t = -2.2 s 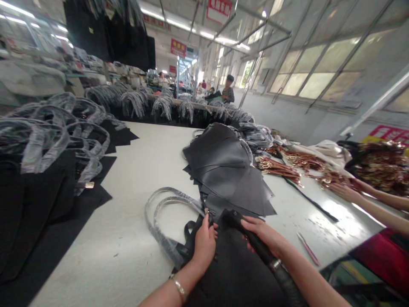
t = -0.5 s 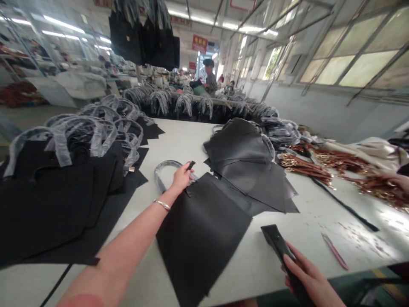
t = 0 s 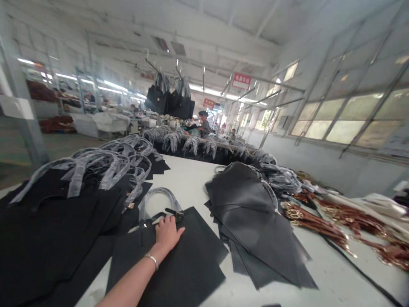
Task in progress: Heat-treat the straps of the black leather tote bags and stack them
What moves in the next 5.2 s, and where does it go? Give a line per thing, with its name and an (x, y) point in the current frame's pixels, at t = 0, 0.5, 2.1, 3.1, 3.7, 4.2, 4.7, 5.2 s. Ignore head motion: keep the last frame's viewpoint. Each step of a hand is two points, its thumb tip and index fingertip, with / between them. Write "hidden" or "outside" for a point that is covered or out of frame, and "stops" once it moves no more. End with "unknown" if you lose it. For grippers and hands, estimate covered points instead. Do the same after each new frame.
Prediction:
black leather tote panel with wrapped handle: (169, 264) outside (127, 273) stops
black leather tote panel with wrapped handle: (259, 235) (259, 235) outside outside outside outside outside outside
left hand: (182, 228)/(177, 221) (210, 246)/(214, 247) (214, 245)/(212, 242) (245, 306)/outside outside/(255, 305) outside/(246, 299) outside/(241, 303) outside/(240, 300)

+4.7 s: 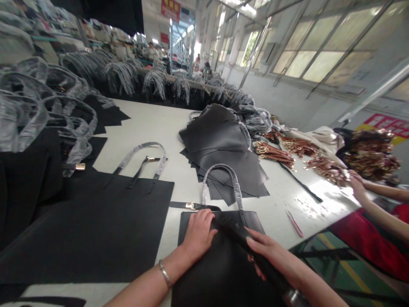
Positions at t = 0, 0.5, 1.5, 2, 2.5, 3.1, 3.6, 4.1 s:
black handheld trimming tool with hose: (248, 245) (255, 245) (242, 241) (248, 232) (254, 234) (252, 248) (259, 244) (261, 239)
black leather tote panel with wrapped handle: (217, 260) (220, 254) (232, 248) (234, 247) (236, 245) (236, 274) (237, 273) (234, 269)
left hand: (215, 229)/(216, 219) (215, 228)/(215, 217) (218, 216)/(214, 215) unknown
right hand: (244, 234)/(238, 226) (251, 234)/(245, 225) (245, 248)/(233, 227) (255, 252)/(242, 232) (258, 235)/(249, 217) (254, 248)/(248, 233) (262, 247)/(255, 232) (254, 247)/(260, 226)

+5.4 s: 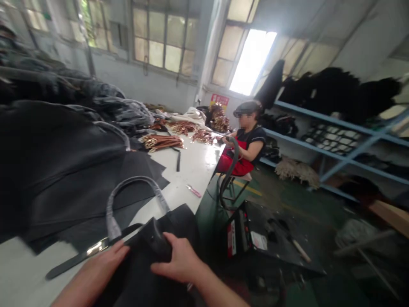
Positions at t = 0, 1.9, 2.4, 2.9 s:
black handheld trimming tool with hose: (158, 245) hidden (143, 241) (141, 244)
black leather tote panel with wrapped handle: (150, 269) hidden hidden (166, 231)

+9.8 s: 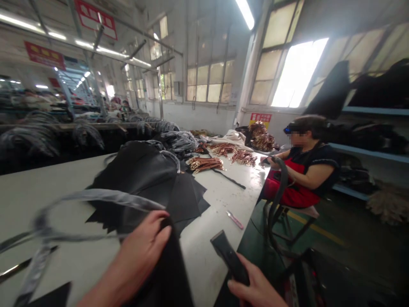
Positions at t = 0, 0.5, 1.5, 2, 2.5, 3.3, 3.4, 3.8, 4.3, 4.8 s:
black handheld trimming tool with hose: (230, 258) (223, 258) (221, 223) (226, 225) (222, 220) (246, 267) (243, 254) (206, 271) (174, 268) (167, 267)
black leather tote panel with wrapped handle: (163, 273) (174, 273) (176, 276) (173, 274) (172, 280) (162, 292) (162, 298) outside outside outside
left hand: (177, 232)/(178, 232) (186, 269)/(194, 254) (184, 278)/(194, 253) (179, 283)/(192, 257) (184, 277)/(186, 252) (178, 264)/(173, 247) (179, 267)/(173, 249) (163, 289)/(166, 265) (152, 275)/(143, 251) (146, 297)/(142, 283)
right hand: (230, 283)/(225, 253) (216, 252)/(213, 246) (212, 211)/(213, 216) (216, 213)/(217, 220) (212, 207)/(213, 209) (235, 248)/(235, 247) (233, 241)/(233, 238) (199, 266)/(201, 252) (162, 261)/(164, 254) (149, 260)/(153, 257)

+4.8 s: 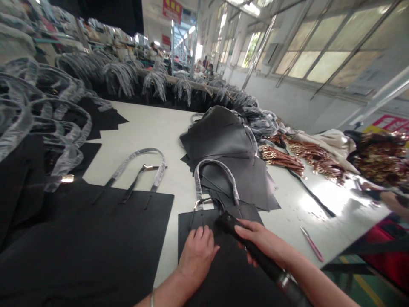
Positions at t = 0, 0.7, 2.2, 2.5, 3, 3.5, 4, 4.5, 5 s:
black handheld trimming tool with hose: (246, 241) (219, 247) hidden (261, 248) (259, 253) (263, 248) (257, 260) (258, 261) (261, 264)
black leather tote panel with wrapped handle: (220, 260) (223, 268) (231, 248) (231, 262) (236, 264) (234, 265) (233, 264) (239, 264) (237, 266)
left hand: (215, 244)/(213, 231) (219, 267)/(215, 269) (210, 204)/(211, 209) (225, 219)/(223, 229) (229, 226)/(227, 235) (225, 229)/(227, 233) (235, 245)/(230, 235) (236, 246)/(234, 235) (234, 245)/(236, 236)
right hand: (233, 225)/(228, 221) (212, 242)/(208, 228) unknown

